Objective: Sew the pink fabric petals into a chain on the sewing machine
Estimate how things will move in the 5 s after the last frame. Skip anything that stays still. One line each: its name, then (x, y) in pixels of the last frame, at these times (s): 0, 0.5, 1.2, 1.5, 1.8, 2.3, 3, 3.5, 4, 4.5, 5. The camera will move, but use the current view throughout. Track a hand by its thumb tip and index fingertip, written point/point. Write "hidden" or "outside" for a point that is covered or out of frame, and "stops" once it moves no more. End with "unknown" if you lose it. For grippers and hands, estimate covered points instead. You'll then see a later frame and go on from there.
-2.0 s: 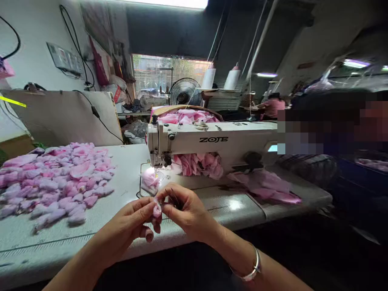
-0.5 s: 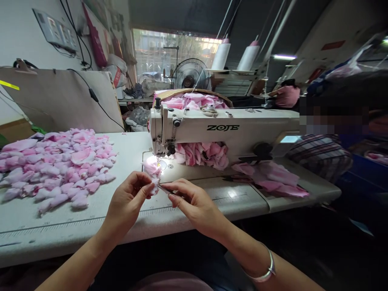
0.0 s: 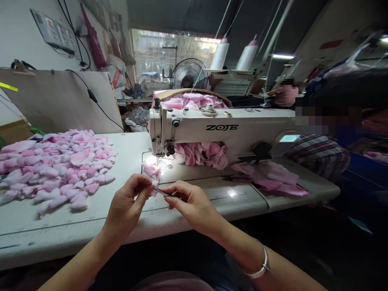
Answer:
small pink fabric petal: (154, 189) (159, 185) (159, 174) (160, 174) (160, 174) (160, 175) (160, 175) (159, 177) (159, 178) (157, 175) (159, 174)
chain of sewn pink petals: (151, 168) (151, 168) (157, 164) (157, 164) (157, 164) (157, 163) stops
metal tweezers: (168, 193) (173, 188) (172, 167) (169, 167) stops
left hand: (153, 185)/(150, 185) (156, 182)/(158, 178) (157, 168)/(155, 170) (157, 169)/(156, 170) (158, 169)/(157, 170) (159, 170)/(159, 170) (161, 172)/(163, 170) (158, 172)/(164, 169) (160, 173)/(164, 169) (159, 169)/(161, 169) (159, 169)/(162, 169)
right hand: (166, 198)/(159, 192) (173, 192)/(170, 195) (177, 169)/(177, 171) (172, 167)/(172, 168) stops

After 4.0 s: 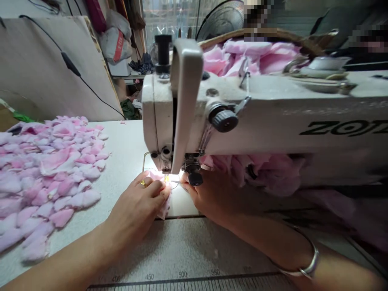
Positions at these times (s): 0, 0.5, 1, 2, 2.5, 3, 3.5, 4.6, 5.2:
small pink fabric petal: (164, 205) (161, 200) (165, 199) (166, 194) (166, 194) (166, 195) (168, 192) (169, 188) (168, 186)
left hand: (166, 198)/(173, 190) (164, 191)/(168, 188) (165, 191)/(169, 188) (160, 187)/(162, 186) (165, 186)/(166, 188) (164, 196)/(172, 189) (162, 194)/(173, 187) (168, 194)/(173, 188) (160, 193)/(170, 185)
right hand: (188, 183)/(186, 186) (189, 180)/(188, 183) (188, 183)/(188, 185) (195, 183)/(191, 186) (187, 192)/(188, 196) unknown

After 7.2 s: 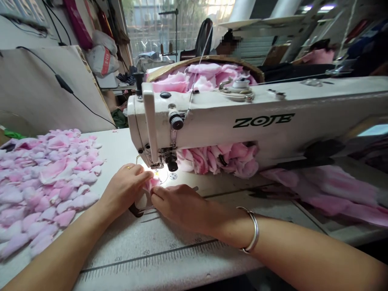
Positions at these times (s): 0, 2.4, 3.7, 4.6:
metal tweezers: hidden (155, 205) (166, 195) (171, 186)
right hand: (167, 199)/(161, 204) (165, 196)/(153, 193) (168, 195)/(156, 188) (166, 191)/(163, 192)

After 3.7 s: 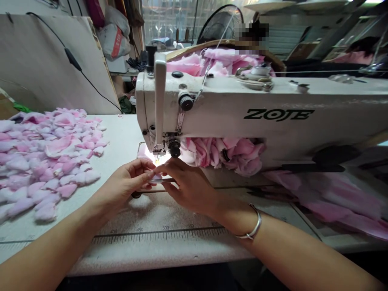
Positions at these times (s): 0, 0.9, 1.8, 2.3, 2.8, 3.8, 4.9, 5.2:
small pink fabric petal: (157, 175) (156, 174) (153, 171) (167, 174) (158, 170) stops
metal tweezers: (165, 180) (171, 173) (169, 175) (176, 172) (168, 171) stops
left hand: (158, 172)/(157, 169) (159, 174)/(158, 175) (156, 171)/(153, 171) (155, 170)/(154, 170) (151, 165)/(149, 167) (157, 171)/(159, 167) (155, 169)/(154, 169) (158, 166)/(155, 168)
right hand: (167, 180)/(156, 173) (165, 176)/(162, 177) (169, 177)/(168, 178) (180, 177)/(183, 180) (171, 176)/(173, 180) (172, 171)/(171, 176) (174, 169)/(177, 173) (173, 172)/(175, 175)

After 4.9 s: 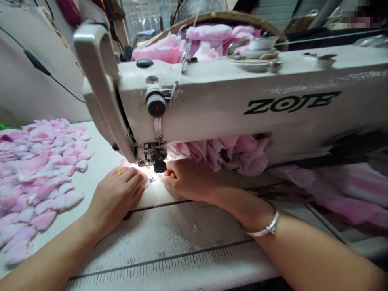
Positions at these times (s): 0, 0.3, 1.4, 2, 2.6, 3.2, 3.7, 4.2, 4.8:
metal tweezers: (160, 178) (159, 179) (159, 176) (161, 176) (153, 179) (152, 185) (151, 185) (150, 183) (152, 181)
left hand: (145, 181)/(144, 180) (147, 178)/(145, 179) (141, 189)/(155, 176) (138, 175)/(141, 175) (141, 171)/(135, 176) (142, 183)/(147, 179) (140, 179)/(152, 180) (144, 177)/(144, 177) (140, 174)/(140, 175)
right hand: (166, 179)/(170, 183) (166, 182)/(169, 185) (164, 176)/(166, 177) (166, 175)/(167, 174) (162, 176)/(163, 179) (160, 184)/(163, 187) (160, 186)/(161, 189) (158, 183)/(163, 185) (162, 178)/(164, 183)

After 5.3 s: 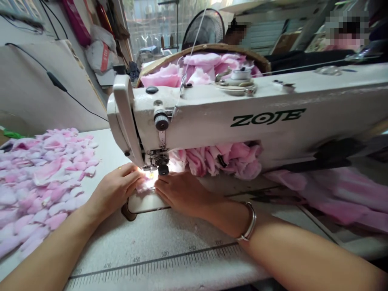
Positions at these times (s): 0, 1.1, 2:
small pink fabric petal: (146, 186) (153, 188) (155, 183)
left hand: (140, 178)/(142, 179) (148, 191)/(152, 188) (146, 185)/(151, 183)

